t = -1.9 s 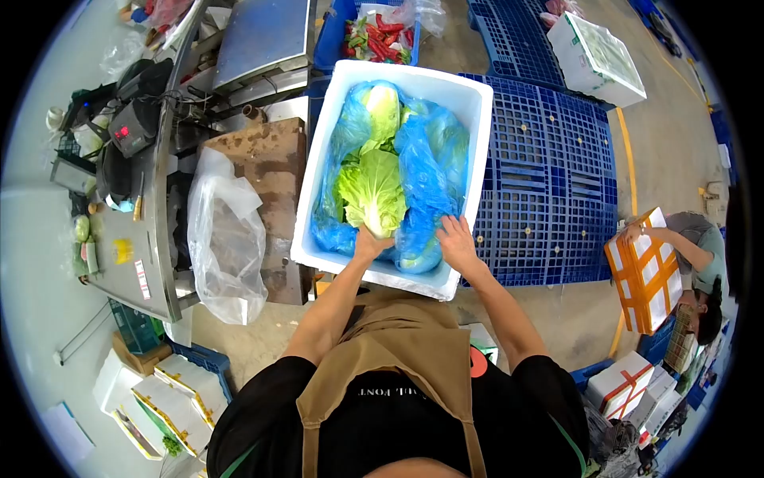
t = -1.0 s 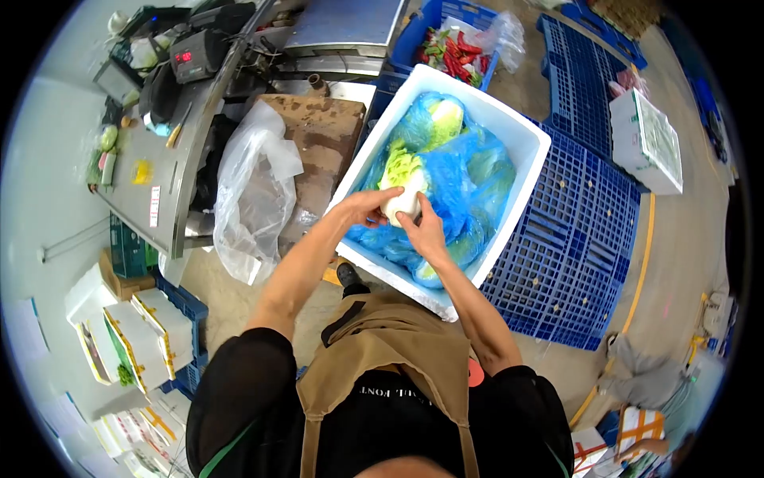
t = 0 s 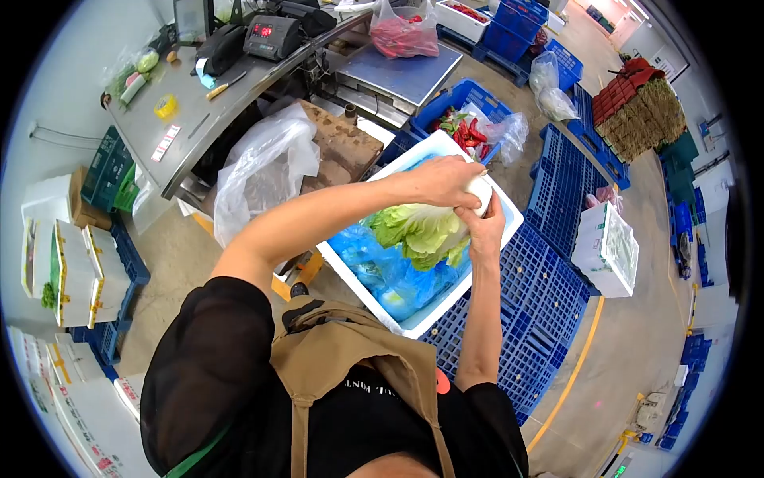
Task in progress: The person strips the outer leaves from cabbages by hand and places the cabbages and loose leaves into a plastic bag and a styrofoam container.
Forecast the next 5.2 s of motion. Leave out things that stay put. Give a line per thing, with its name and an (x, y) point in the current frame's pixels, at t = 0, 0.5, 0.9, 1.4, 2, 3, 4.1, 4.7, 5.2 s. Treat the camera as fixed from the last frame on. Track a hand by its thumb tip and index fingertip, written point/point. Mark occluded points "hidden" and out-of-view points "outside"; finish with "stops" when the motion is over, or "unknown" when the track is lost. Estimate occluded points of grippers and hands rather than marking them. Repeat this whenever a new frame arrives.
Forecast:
napa cabbage: (436, 221) (443, 239) (468, 266) (438, 257) (391, 236) (269, 174) (277, 161) stops
clear plastic bag: (263, 161) (263, 161) (263, 161) (263, 161) (263, 161) (232, 207) (278, 169) stops
blue plastic liner: (394, 269) (394, 269) (394, 269) (394, 269) (394, 269) (394, 269) (465, 262) (473, 270) (473, 270)
loose cabbage leaf: (400, 221) (393, 211) (382, 226) stops
left hand: (475, 206)/(477, 173) (462, 210)/(474, 197) (493, 247)/(495, 213) (457, 226)/(437, 201) (288, 186)/(276, 165) (149, 272)/(163, 279) (250, 179)/(264, 163) (428, 244)/(427, 240) (438, 247)/(438, 232)
right hand: (455, 208)/(476, 181) (473, 230)/(479, 206) (529, 250)/(513, 225) (480, 239)/(446, 213) (384, 175)/(358, 160) (254, 138)/(243, 148) (476, 288)/(481, 275) (442, 238)/(443, 241) (454, 230)/(450, 235)

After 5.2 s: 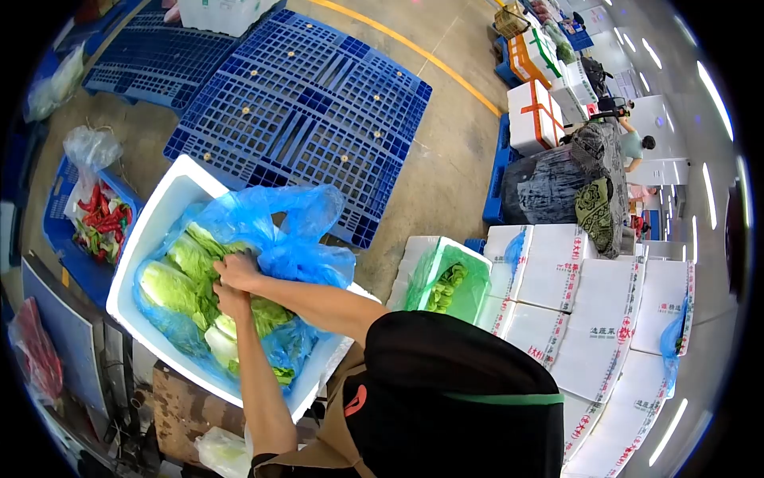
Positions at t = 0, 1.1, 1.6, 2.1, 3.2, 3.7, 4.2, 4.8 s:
napa cabbage: (257, 305) (239, 442) (294, 450) outside (236, 472) stops
napa cabbage: (299, 313) (299, 313) (299, 313) (299, 313) (299, 313) (299, 313) (300, 303) (309, 293)
clear plastic bag: (224, 454) (224, 454) (280, 447) outside (264, 476) outside stops
blue plastic liner: (292, 245) (292, 245) (292, 245) (292, 245) (292, 245) (292, 245) (274, 235) (281, 230)
left hand: (242, 273)/(222, 272) (183, 474)/(174, 453) outside outside outside (269, 425)/(251, 415) (325, 367)/(326, 363) (338, 388)/(337, 384)
right hand: (218, 266)/(224, 265) (209, 455)/(211, 448) (283, 473)/(284, 465) outside (319, 322)/(299, 337) (314, 322)/(302, 342) (325, 319)/(309, 321) (333, 298)/(319, 307)

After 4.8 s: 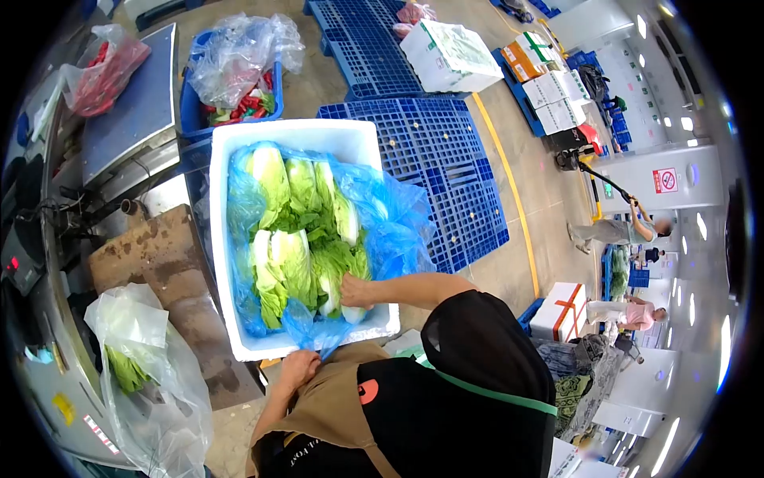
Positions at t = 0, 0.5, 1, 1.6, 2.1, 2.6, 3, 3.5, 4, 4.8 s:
napa cabbage: (352, 284) (315, 253) (292, 258) (215, 384) (164, 355) (168, 332) stops
napa cabbage: (292, 265) (292, 265) (292, 265) (292, 265) (292, 265) (292, 265) (292, 265) (292, 251) (324, 267) (286, 264)
clear plastic bag: (149, 382) (149, 382) (149, 382) (153, 394) (164, 372) stops
left hand: (318, 362)/(317, 360) (270, 324)/(261, 306) (204, 257)/(228, 226) (181, 392)/(159, 392) (231, 382)/(201, 355) (247, 406)/(232, 379) (211, 385)/(201, 374) (271, 275)/(267, 267) (294, 225)/(286, 216) (282, 205)/(262, 190)
right hand: (368, 301)/(351, 298) (319, 271)/(298, 236) (344, 225)/(268, 205) (178, 375)/(170, 383) (136, 334)/(138, 341) (155, 314)/(159, 300) (247, 283)/(251, 268) (276, 252)/(311, 233) (340, 249)/(327, 240) (305, 242)/(294, 218)

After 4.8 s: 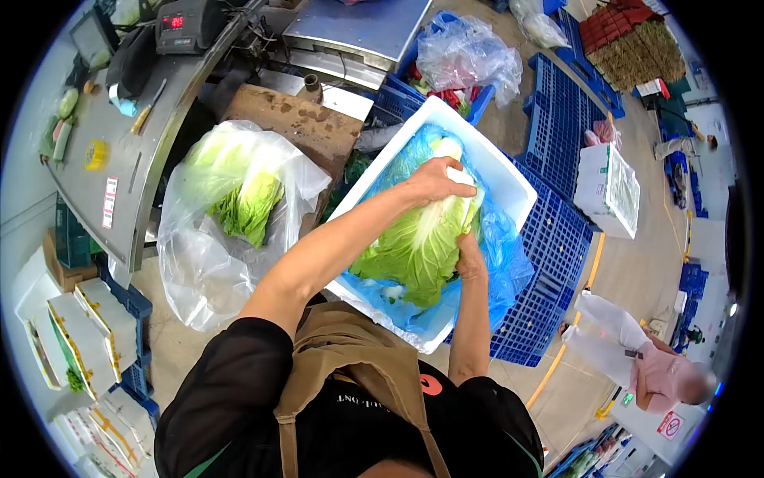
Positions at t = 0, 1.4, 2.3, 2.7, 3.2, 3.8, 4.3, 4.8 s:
napa cabbage: (427, 233) (495, 266) (208, 226) (217, 235) (203, 237) stops
napa cabbage: (446, 152) (446, 152) (446, 152) (446, 152) (446, 152) (443, 165) (463, 208) (447, 215)
clear plastic bag: (233, 221) (233, 221) (210, 231) (210, 236) (223, 230) stops
loose cabbage leaf: (412, 239) (423, 248) (391, 255) stops
left hand: (473, 194)/(458, 171) (422, 215)/(430, 180) (203, 305)/(203, 305) (187, 309)/(190, 295) (275, 296)/(279, 276) (377, 270)/(385, 256) (439, 186)/(438, 170) (460, 194)/(449, 178)
right hand: (460, 231)/(453, 209) (484, 250)/(473, 227) (201, 249)/(186, 237) (210, 257)/(202, 252) (376, 202)/(382, 192) (440, 142)/(466, 152) (492, 207)/(501, 183) (480, 178)/(463, 167)

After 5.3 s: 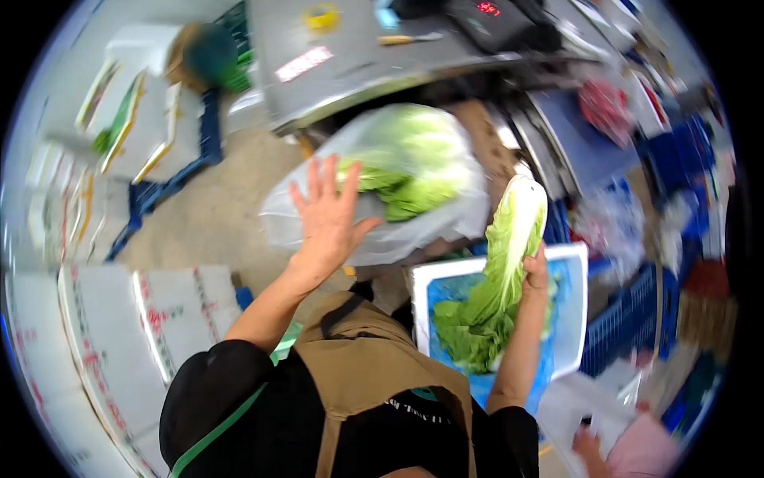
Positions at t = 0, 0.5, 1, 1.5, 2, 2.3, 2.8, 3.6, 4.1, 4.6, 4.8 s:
napa cabbage: (511, 245) (369, 199) (356, 207) (363, 205) (363, 205) (363, 205) (363, 205) hidden hidden hidden hidden
napa cabbage: hidden hidden hidden (534, 299) (533, 290) (543, 315) (520, 359) (399, 212) (361, 188) (366, 180) (366, 180)
clear plastic bag: (382, 185) (382, 185) (378, 188) (387, 189) (387, 189) (387, 189) (387, 189) (383, 180) (372, 174) stops
left hand: (370, 218)/(355, 166) (279, 201)/(287, 193) (268, 193)/(271, 183) (391, 213)/(386, 185) (465, 272)/(468, 256) (508, 289)/(514, 280) (558, 346)/(561, 335) (281, 195)/(279, 185) (261, 151)/(271, 147) (269, 164)/(261, 142) (388, 213)/(397, 201)
right hand: (523, 260)/(513, 224) (337, 214)/(324, 192) (361, 212)/(354, 190) (555, 281)/(557, 285) (559, 270)/(562, 274) (553, 328)/(562, 335) (575, 372)/(587, 344) (361, 219)/(364, 178) (322, 140)/(321, 135) (397, 194)/(394, 182) (517, 287)/(522, 282)

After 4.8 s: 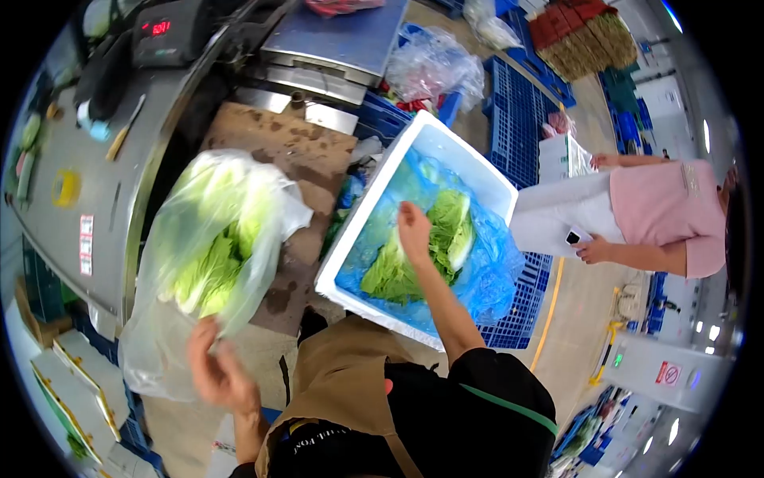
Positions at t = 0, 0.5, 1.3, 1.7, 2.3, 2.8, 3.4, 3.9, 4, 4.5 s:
napa cabbage: hidden (413, 211) (410, 218) (460, 244) (474, 234) (397, 294) (201, 272) (198, 243) (197, 255) (194, 237)
clear plastic bag: (212, 263) (212, 263) (212, 263) (212, 263) (212, 263) (212, 263) (211, 260) (202, 257) (200, 262) (200, 252)
blue plastic liner: (483, 269) (494, 236) (489, 257) stops
left hand: (224, 341)/(216, 327) (401, 188)/(389, 166) (394, 212)/(390, 205) (449, 247)/(448, 217) (423, 185)/(434, 173) (298, 223)/(279, 211) (249, 356)/(251, 348) (205, 350)/(186, 338) (178, 342)/(151, 335) (200, 320)/(180, 303)
right hand: (399, 214)/(399, 206) (441, 165)/(441, 157) (395, 205)/(424, 199) (452, 256)/(484, 234) (514, 197)/(514, 158) (421, 251)/(374, 249) (187, 239)/(193, 234) (181, 203)/(213, 194) (185, 200)/(219, 195) (200, 226)/(211, 206)

